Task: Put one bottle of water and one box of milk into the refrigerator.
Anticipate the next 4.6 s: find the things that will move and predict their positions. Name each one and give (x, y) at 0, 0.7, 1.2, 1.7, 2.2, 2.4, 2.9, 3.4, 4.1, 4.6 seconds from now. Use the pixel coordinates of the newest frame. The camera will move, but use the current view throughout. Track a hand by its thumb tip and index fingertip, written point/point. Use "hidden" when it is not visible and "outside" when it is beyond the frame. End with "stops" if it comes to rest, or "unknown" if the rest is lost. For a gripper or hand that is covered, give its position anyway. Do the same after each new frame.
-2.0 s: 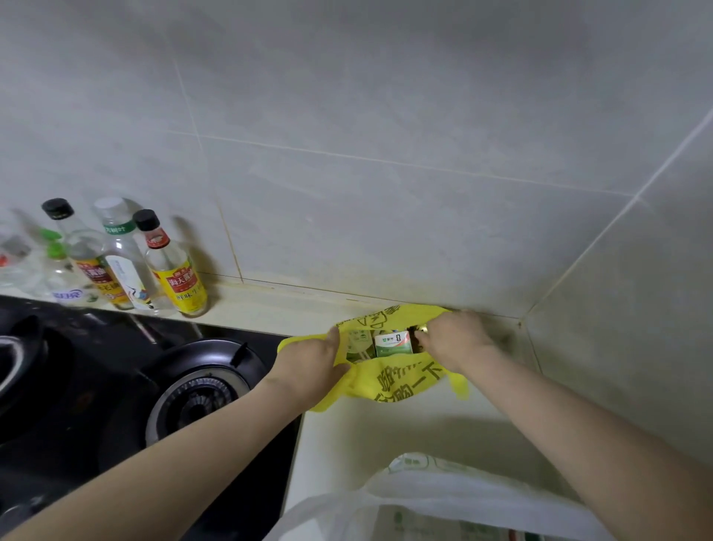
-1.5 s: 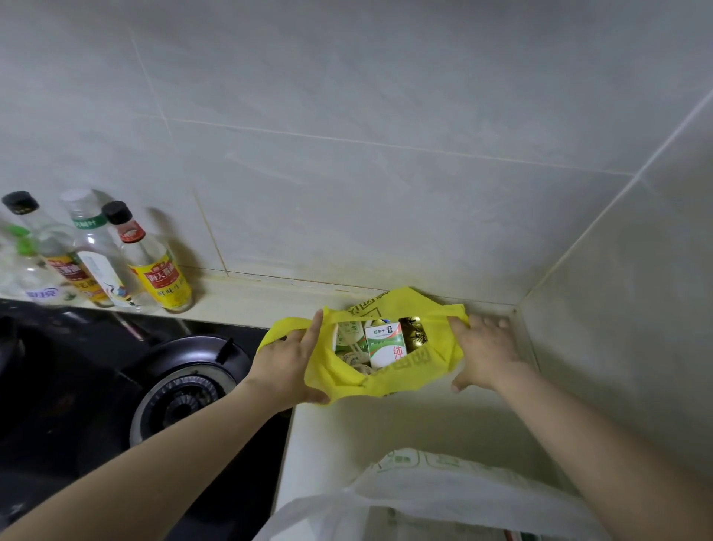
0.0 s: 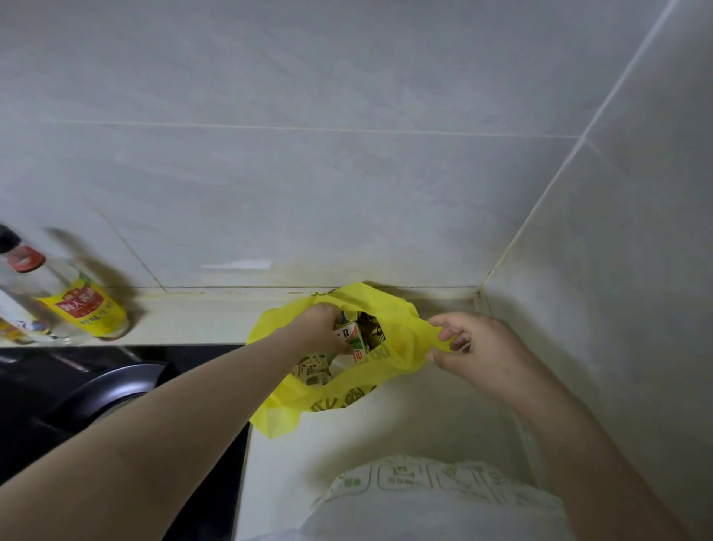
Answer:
yellow plastic bag: (340, 355) (344, 420) stops
white milk carton with red lettering: (348, 346) (334, 430) hidden hidden hidden hidden hidden hidden hidden hidden
red-capped water bottle with landscape label: (514, 523) (514, 523) (514, 523) (514, 523) (527, 515) (525, 508) (532, 524) (569, 523) (317, 379) hidden
left hand: (354, 350)/(339, 328) (360, 345)/(338, 324) (413, 502)/(377, 467) outside outside outside outside outside unknown
right hand: (426, 355)/(425, 316) (467, 386)/(472, 346) (573, 537)/(578, 499) outside outside/(599, 483) outside/(575, 493) outside outside unknown

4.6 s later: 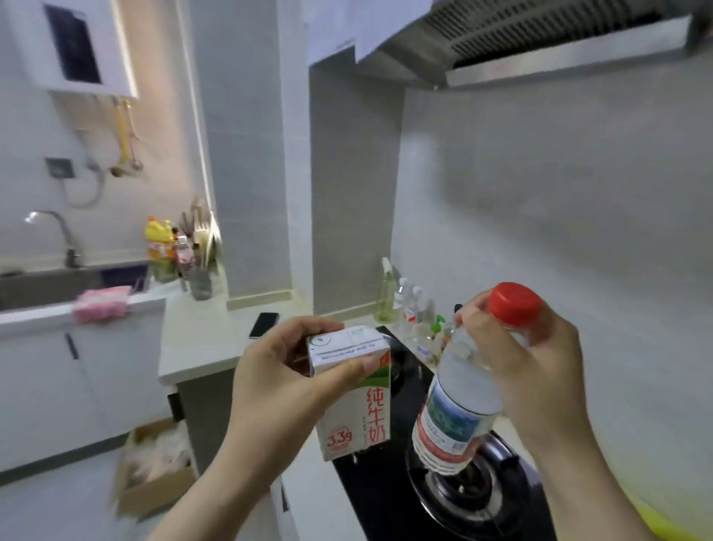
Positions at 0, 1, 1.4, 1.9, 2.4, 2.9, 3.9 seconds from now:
red-capped water bottle with landscape label: (468, 385) outside hidden hidden hidden hidden hidden

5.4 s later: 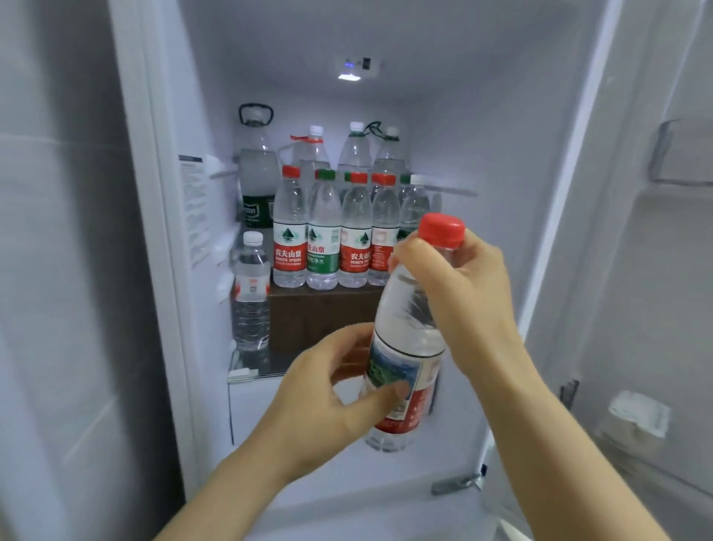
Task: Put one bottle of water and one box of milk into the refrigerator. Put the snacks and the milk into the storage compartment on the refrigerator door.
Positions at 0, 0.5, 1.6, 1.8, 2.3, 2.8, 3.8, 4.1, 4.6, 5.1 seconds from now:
red-capped water bottle with landscape label: (408, 340) (297, 341) (257, 305) (256, 302) (257, 300) (253, 302) hidden hidden hidden hidden
left hand: (409, 387)/(397, 333) (321, 381)/(305, 332) (275, 319)/(249, 303) (275, 318)/(245, 300) (275, 337)/(248, 317) (315, 372)/(302, 332) outside unknown
right hand: (399, 248)/(403, 261) (291, 267)/(294, 273) (340, 312)/(340, 306) (341, 314)/(339, 310) (348, 313)/(347, 308) (364, 376)/(366, 361) outside unknown

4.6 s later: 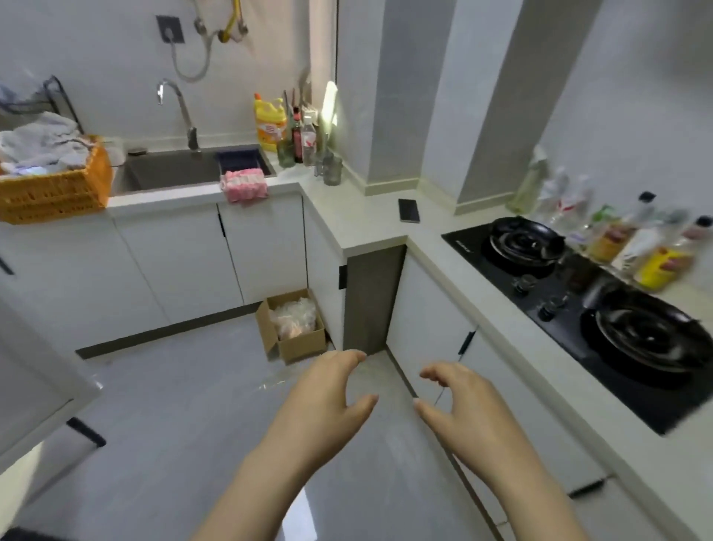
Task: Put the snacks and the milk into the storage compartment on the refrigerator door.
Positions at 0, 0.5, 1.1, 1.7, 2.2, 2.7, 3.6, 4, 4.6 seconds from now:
left hand: (383, 380)/(371, 334) (542, 388)/(539, 346) outside outside outside outside outside outside outside
right hand: (414, 394)/(415, 363) (573, 422)/(578, 398) outside outside outside outside outside outside outside

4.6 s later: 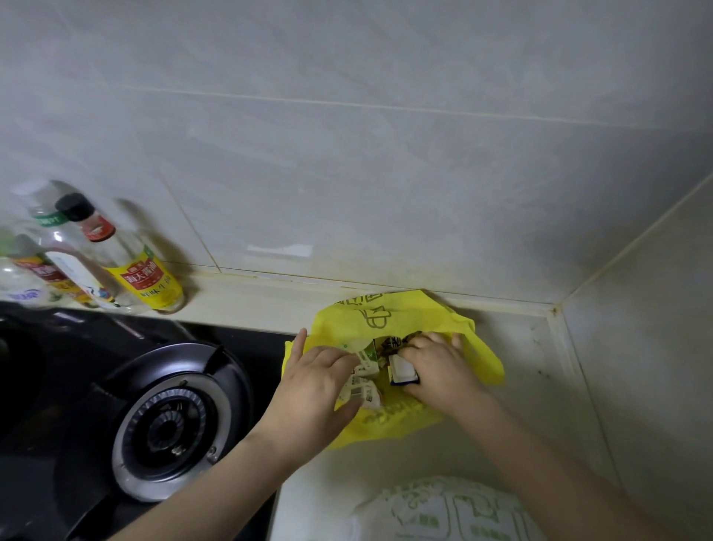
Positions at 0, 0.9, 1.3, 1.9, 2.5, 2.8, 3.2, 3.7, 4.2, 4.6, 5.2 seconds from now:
yellow plastic bag: (388, 368) (388, 368) (388, 368) (379, 361) (383, 353) (376, 338) (373, 333) (363, 365) (375, 350) (374, 334) (365, 346)
white and brown snack packet: (362, 393) (357, 398) (357, 403) (361, 378) (366, 361) (356, 334) (345, 317) (354, 334) (332, 311) (325, 306) (329, 311)
small blue and white snack pack: (402, 368) (396, 377) (396, 380) (403, 363) (453, 335) (439, 305) (427, 301) (413, 385) (423, 315) (422, 297) (398, 315)
left hand: (362, 404)/(360, 369) (357, 404)/(351, 366) (345, 405)/(336, 400) (322, 383)/(322, 397) (352, 364)/(340, 373) (349, 333)/(336, 346) (333, 308)/(319, 325) (336, 306)/(327, 316) (303, 294)/(296, 307) (299, 291)/(292, 305) (308, 293)/(302, 303)
right hand: (399, 379)/(397, 350) (397, 382)/(397, 359) (398, 388)/(395, 359) (390, 372)/(402, 346) (442, 348)/(443, 324) (425, 314)/(423, 288) (414, 317)/(413, 299) (404, 405)/(396, 390) (407, 329)/(413, 277) (413, 311)/(406, 287) (393, 325)/(395, 316)

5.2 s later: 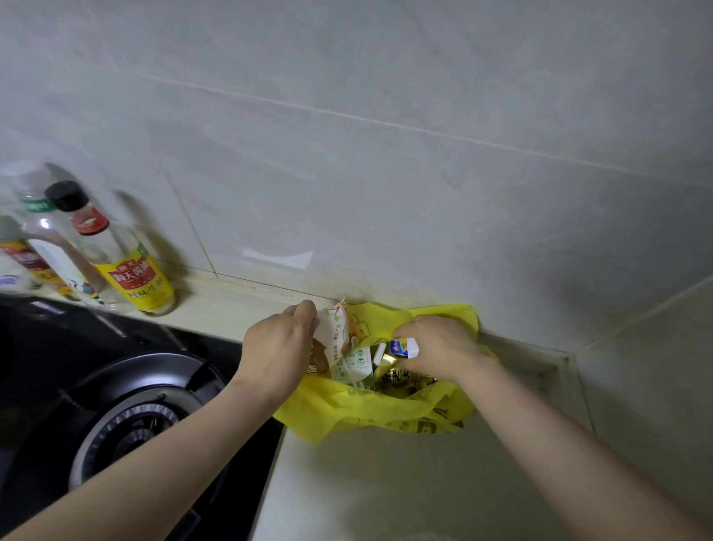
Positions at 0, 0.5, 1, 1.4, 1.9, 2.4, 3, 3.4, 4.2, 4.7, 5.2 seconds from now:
white and brown snack packet: (331, 338) (334, 341) (335, 346) (338, 357) (339, 360) (343, 363) (345, 363) (341, 358) (339, 358) (339, 356) (318, 346)
small blue and white snack pack: (404, 348) (402, 348) (400, 362) (424, 392) (413, 390) (416, 420) (417, 384) (400, 360) (396, 369) (408, 367) (453, 377)
small blue and white snack pack: (394, 379) (394, 379) (394, 379) (394, 379) (394, 379) (394, 379) (394, 379) (394, 379) (374, 375) (375, 382) hidden
left hand: (311, 316)/(303, 325) (315, 317)/(307, 320) (314, 325)/(305, 333) (314, 336)/(308, 345) (316, 337)/(310, 346) (320, 339)/(313, 348) (319, 341)/(312, 352) (314, 338)/(307, 346) (314, 336)/(309, 342) (315, 332)/(308, 341) (281, 322)/(281, 347)
right hand: (397, 358)/(400, 348) (391, 359)/(393, 341) (394, 370)/(389, 363) (414, 397)/(426, 396) (401, 396)/(411, 392) (403, 441)/(404, 417) (406, 404)/(413, 388) (391, 377)/(382, 333) (385, 391)/(386, 362) (395, 385)/(392, 356) (400, 392)/(422, 357)

